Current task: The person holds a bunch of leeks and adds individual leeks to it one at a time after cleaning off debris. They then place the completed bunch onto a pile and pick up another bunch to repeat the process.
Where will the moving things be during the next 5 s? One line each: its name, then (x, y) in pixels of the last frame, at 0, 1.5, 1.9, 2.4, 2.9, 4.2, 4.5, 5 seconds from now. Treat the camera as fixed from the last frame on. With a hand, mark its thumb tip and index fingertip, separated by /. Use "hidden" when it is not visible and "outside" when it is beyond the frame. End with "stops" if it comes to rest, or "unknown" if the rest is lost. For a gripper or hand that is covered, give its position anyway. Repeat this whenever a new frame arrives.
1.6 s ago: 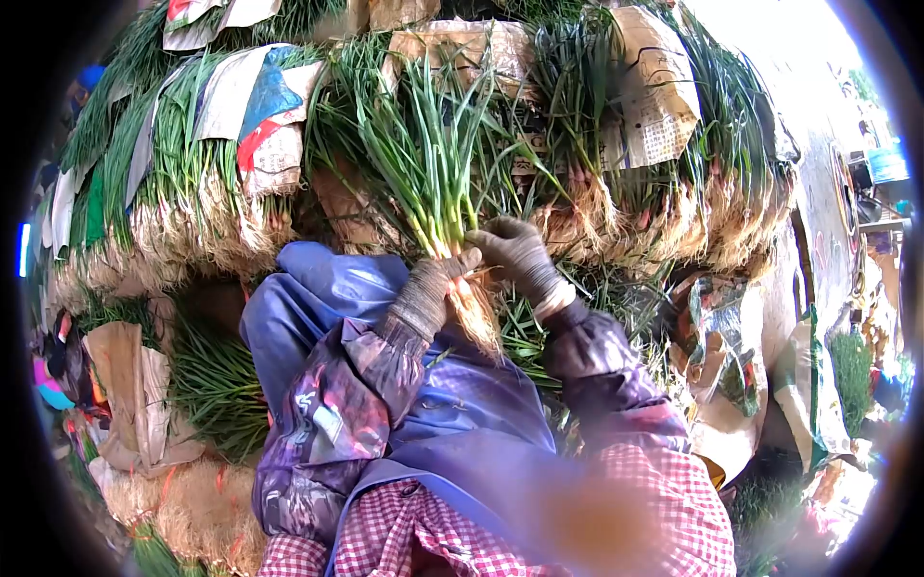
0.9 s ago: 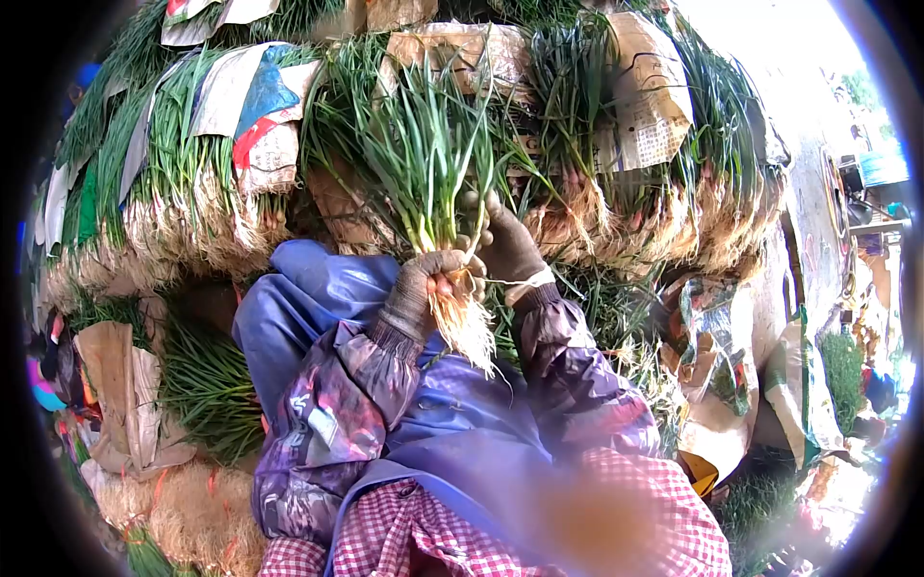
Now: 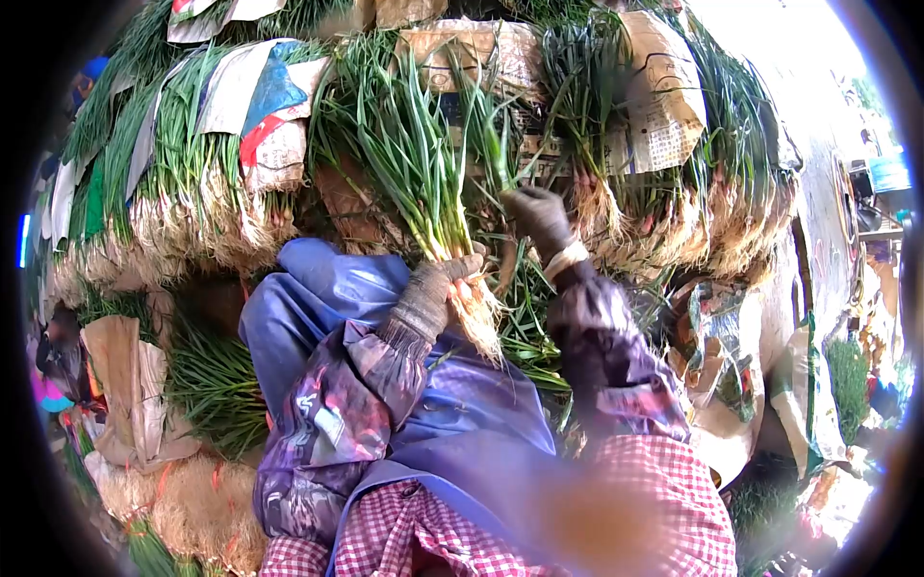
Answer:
single leek: (497, 156) (477, 179) (501, 201) (459, 177) hidden hidden hidden hidden
single leek: hidden hidden hidden (571, 150) (493, 189) (453, 185) (454, 186) hidden
single leek: hidden hidden hidden hidden hidden (515, 190) (508, 190) (473, 182)
left hand: (475, 259)/(478, 249) (434, 244)/(453, 243) (450, 254)/(469, 248) (461, 247)/(477, 243) (475, 263)/(482, 250) (451, 241)/(470, 235) (459, 253)/(472, 246) (466, 257)/(469, 251)
right hand: (502, 193)/(503, 193) (467, 229)/(453, 190) (521, 225)/(518, 223) (570, 194)/(580, 194) (499, 199)/(491, 209) (508, 239)/(523, 238) (511, 197)/(511, 198) (474, 213)/(471, 213)

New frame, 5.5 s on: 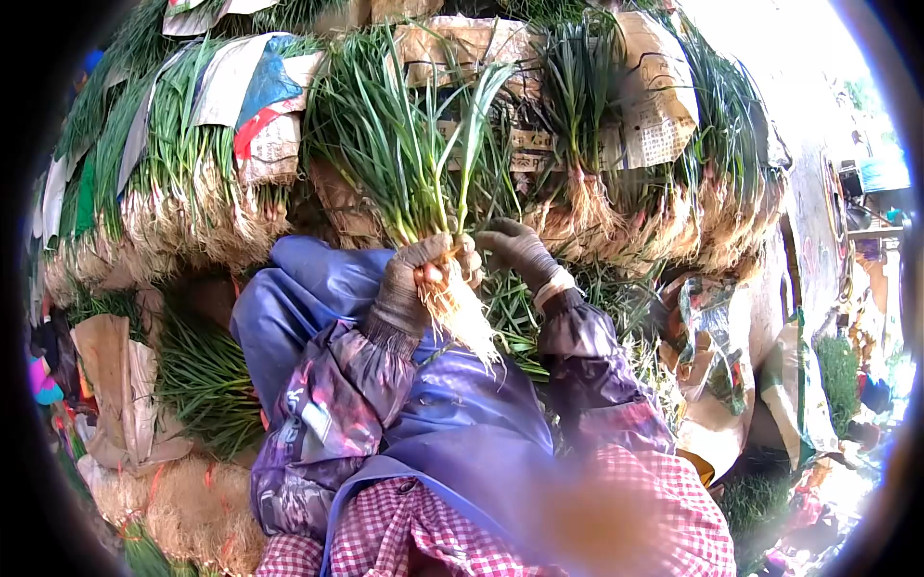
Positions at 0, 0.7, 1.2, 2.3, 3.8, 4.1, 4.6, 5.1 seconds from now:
bunch of green leeks: (420, 213) (432, 199) (426, 201) (427, 203) (430, 206) (425, 205) (427, 209) (434, 204)
single leek: (465, 180) (483, 159) (478, 156) hidden hidden hidden hidden hidden
single leek with curved leaves: hidden hidden hidden hidden (491, 171) (469, 184) (473, 192) hidden
left hand: (440, 233)/(462, 240) (438, 229)/(470, 228) (435, 227)/(460, 231) (452, 236)/(468, 235) (453, 234)/(472, 239) (448, 233)/(461, 232) (448, 237)/(466, 239) (457, 244)/(472, 243)
right hand: (479, 235)/(479, 230) (478, 222)/(452, 201) (484, 192)/(522, 165) (504, 225)/(506, 222) (490, 247)/(499, 238) (475, 265)/(483, 251) (506, 255)/(501, 265) (470, 182)/(474, 188)

